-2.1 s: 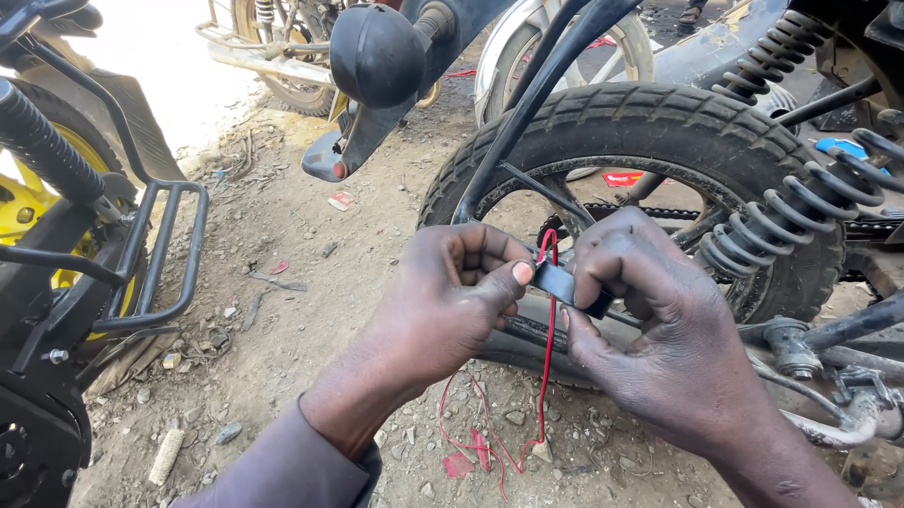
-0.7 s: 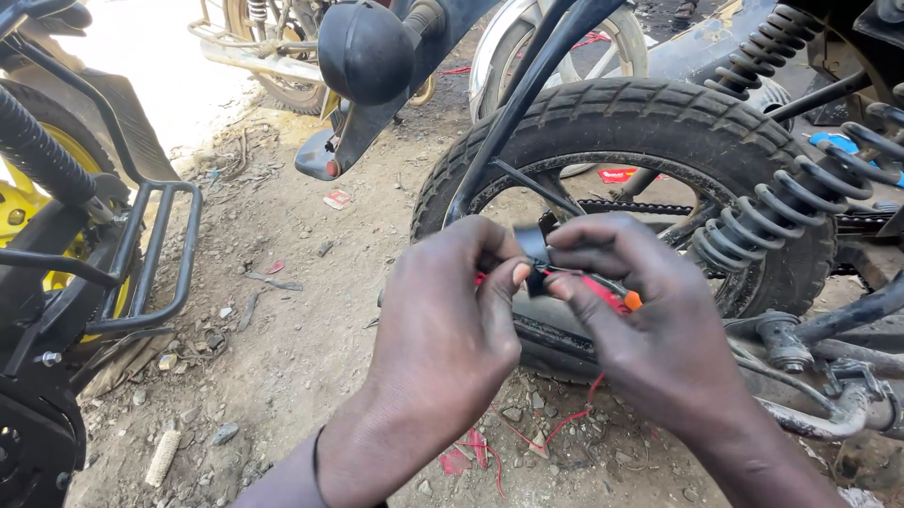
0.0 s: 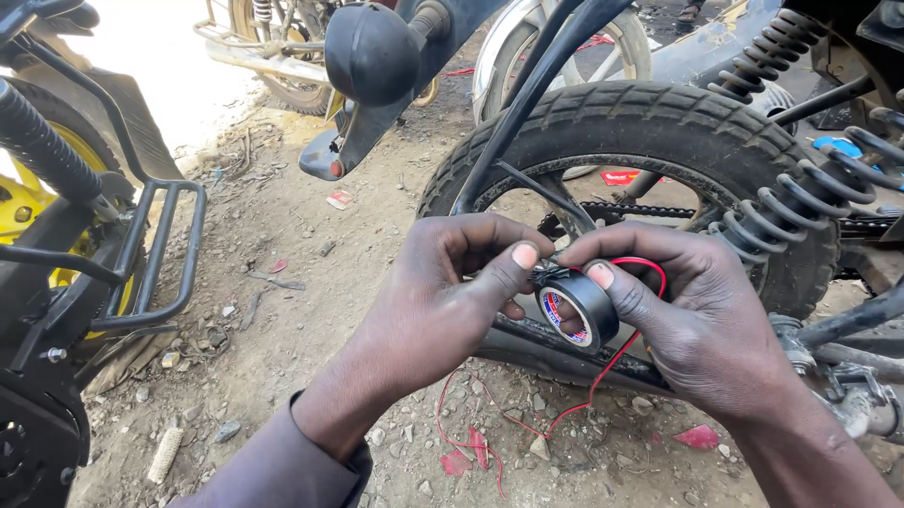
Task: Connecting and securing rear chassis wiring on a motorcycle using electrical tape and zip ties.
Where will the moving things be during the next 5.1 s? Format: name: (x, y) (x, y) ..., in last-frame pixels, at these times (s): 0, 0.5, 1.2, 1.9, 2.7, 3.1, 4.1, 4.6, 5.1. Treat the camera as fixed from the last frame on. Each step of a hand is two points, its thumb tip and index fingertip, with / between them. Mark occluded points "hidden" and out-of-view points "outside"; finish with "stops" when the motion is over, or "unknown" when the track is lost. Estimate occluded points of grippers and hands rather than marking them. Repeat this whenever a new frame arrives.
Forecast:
black electrical tape roll: (576, 310) (559, 338) (581, 260) (561, 273) (572, 299) (588, 289) (578, 239) (584, 307) (593, 327)
red LED module with red wire: (565, 268) (485, 298) (601, 316) (563, 286) (499, 368) (512, 376) (529, 304) (521, 377) (538, 413)
left hand: (539, 250)/(558, 256) (521, 294)/(533, 315) (574, 303)/(553, 300) (537, 266)/(520, 278) (555, 280)/(543, 290) (562, 292)/(561, 297) (562, 286)/(546, 280) (549, 287)/(546, 297) (556, 301)/(562, 305)
right hand: (584, 267)/(561, 267) (567, 330)/(536, 295) (580, 259)/(589, 244) (555, 306)/(545, 259) (576, 312)/(561, 270) (607, 290)/(578, 277) (591, 276)/(612, 304) (571, 274)/(584, 291) (569, 282)/(579, 275)

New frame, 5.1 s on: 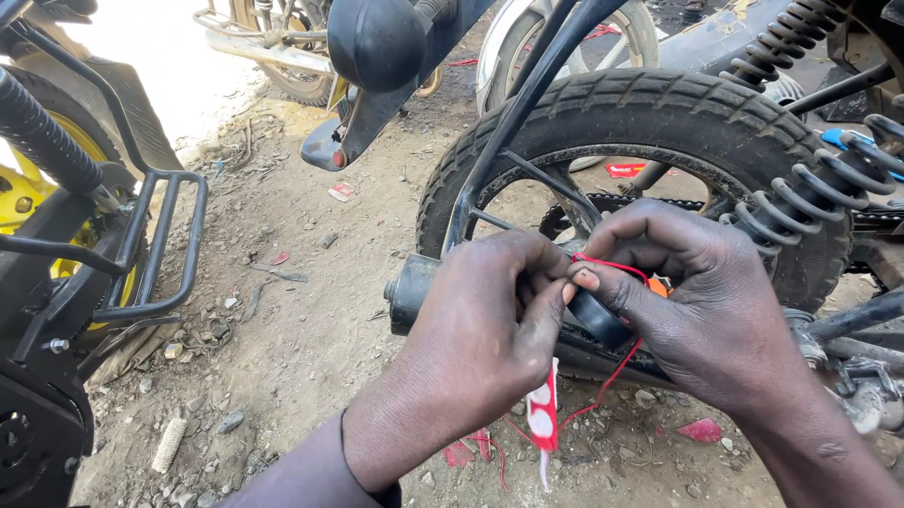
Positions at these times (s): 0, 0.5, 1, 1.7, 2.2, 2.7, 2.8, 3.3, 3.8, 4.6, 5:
black electrical tape roll: (599, 319) (554, 275) (569, 238) (569, 249) (573, 250) (576, 260) (572, 259) (544, 296) (527, 287) (581, 262) (589, 250)
red LED module with red wire: (542, 406) (519, 366) (477, 346) (529, 325) (528, 318) (525, 343) (527, 336) (536, 297) (581, 186) (597, 331) (589, 319)
left hand: (561, 293)/(567, 296) (511, 254)/(511, 272) (515, 232)/(524, 219) (527, 233)/(516, 239) (506, 222)/(494, 222) (520, 235)/(513, 235) (524, 229)/(511, 236) (527, 223)/(497, 231) (534, 223)/(507, 228) (549, 239)/(527, 236) (536, 229)/(510, 232)
right hand: (575, 273)/(585, 265) (533, 303)/(551, 267) (596, 276)/(567, 242) (593, 276)/(568, 266) (594, 274)/(565, 281) (622, 285)/(566, 292) (632, 306)/(557, 291) (524, 318)/(571, 264) (501, 327)/(563, 241) (555, 278)/(570, 280) (584, 285)/(598, 278)

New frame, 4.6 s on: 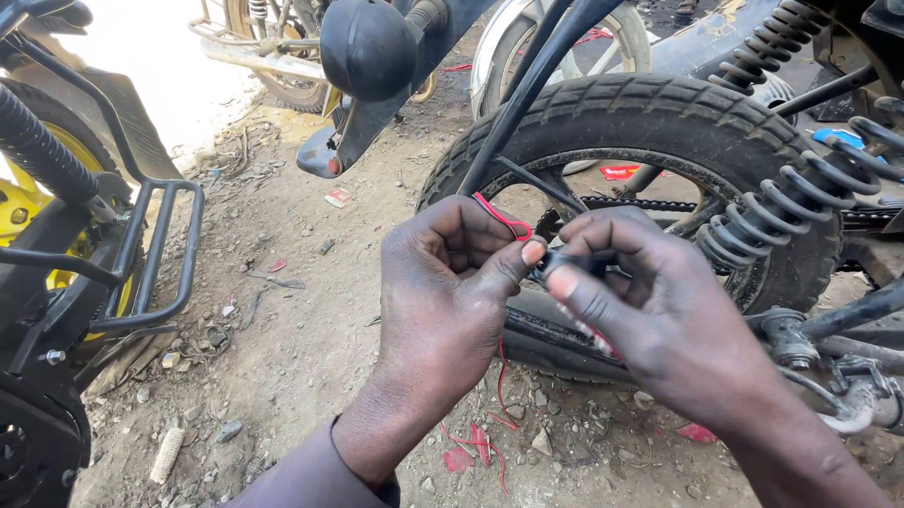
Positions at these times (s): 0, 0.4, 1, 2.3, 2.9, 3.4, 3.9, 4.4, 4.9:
black electrical tape roll: (576, 265) (584, 253) (622, 237) (608, 248) (609, 286) (575, 289) (534, 308) (552, 312) (589, 270)
red LED module with red wire: (593, 333) (586, 322) (600, 302) (603, 342) (593, 370) (539, 341) (597, 288) (616, 299) (609, 337)
left hand: (545, 243)/(523, 240) (532, 234)/(506, 236) (564, 262)/(549, 250) (565, 272)/(534, 273) (563, 259)/(534, 289) (538, 244)/(514, 265) (533, 232)/(508, 264) (567, 264)/(530, 287) (562, 281)/(548, 281)
right hand: (551, 282)/(566, 284) (580, 288)/(594, 281) (613, 276)/(620, 252) (607, 292)/(610, 196) (599, 269)/(625, 225) (561, 320)/(588, 266) (571, 312)/(573, 246) (597, 313)/(589, 298) (614, 308)/(571, 232)

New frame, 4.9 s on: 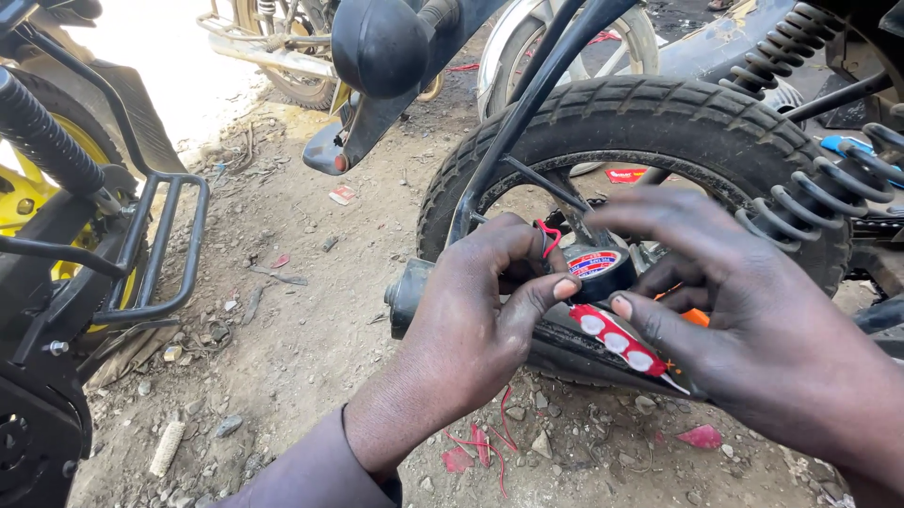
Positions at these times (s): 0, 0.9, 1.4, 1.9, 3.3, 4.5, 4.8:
black electrical tape roll: (597, 272) (597, 248) (590, 275) (603, 260) (618, 346) (586, 273) (597, 279)
red LED module with red wire: (617, 340) (556, 306) (538, 323) (548, 327) (521, 332) (529, 288) (559, 269)
left hand: (570, 284)/(557, 283) (550, 248)/(543, 249) (533, 254)/(516, 277) (548, 240)/(534, 257) (518, 251)/(512, 270) (495, 228)/(508, 207) (478, 198)/(482, 186)
right hand: (622, 311)/(580, 234) (595, 301)/(588, 274) (575, 329)/(595, 319) (585, 315)/(613, 304) (552, 343)/(561, 375) (557, 238)/(537, 239) (531, 275)/(541, 273)

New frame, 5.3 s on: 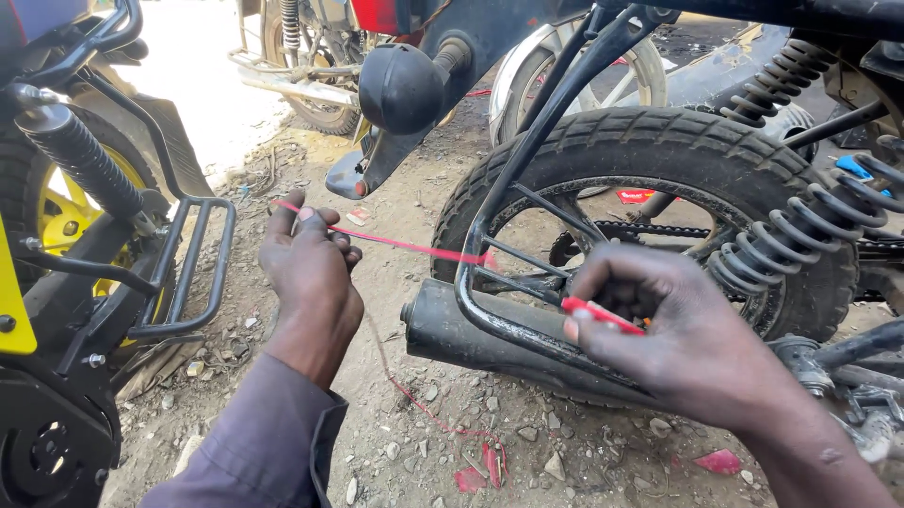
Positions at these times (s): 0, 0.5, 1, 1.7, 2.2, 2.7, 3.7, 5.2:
red LED module with red wire: (603, 315) (570, 305) (528, 403) (560, 426) (496, 387) (474, 338) (472, 229) (464, 236)
left hand: (313, 219)/(305, 193) (494, 242)/(521, 223) (541, 311)/(549, 189) (532, 278)/(556, 243) (509, 257)/(530, 279) (461, 113)/(496, 81) (481, 245)/(473, 244) (475, 240)/(492, 228)
right hand: (558, 321)/(577, 328) (552, 316)/(535, 294) (538, 303)/(535, 287) (558, 273)/(543, 297) (568, 259)/(540, 234) (517, 285)/(504, 267) (500, 169)/(485, 137) (507, 255)/(478, 224)

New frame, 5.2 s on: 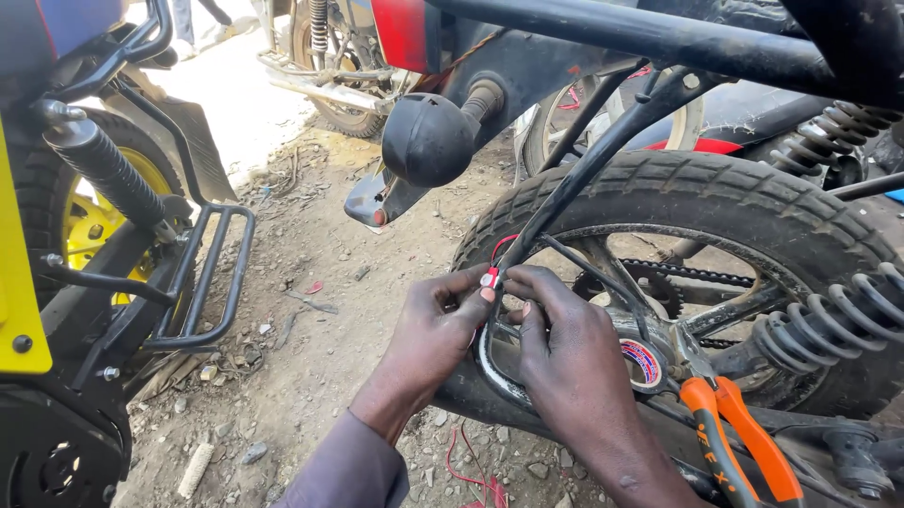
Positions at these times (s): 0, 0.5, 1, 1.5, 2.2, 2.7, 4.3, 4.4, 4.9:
red LED module with red wire: (487, 285) (488, 286) (486, 287) (488, 302) (487, 306) (486, 300) (483, 296) (485, 293) (482, 301)
white zip ties: hidden hidden hidden hidden hidden hidden (807, 184) (628, 277) (515, 334)
left hand: (499, 290)/(518, 275) (493, 294)/(518, 297) (487, 301)/(493, 311) (494, 309)/(487, 316) (491, 306)/(483, 319) (491, 297)/(485, 312) (487, 297)/(484, 302) (487, 299)/(483, 302) (484, 290)/(487, 308)

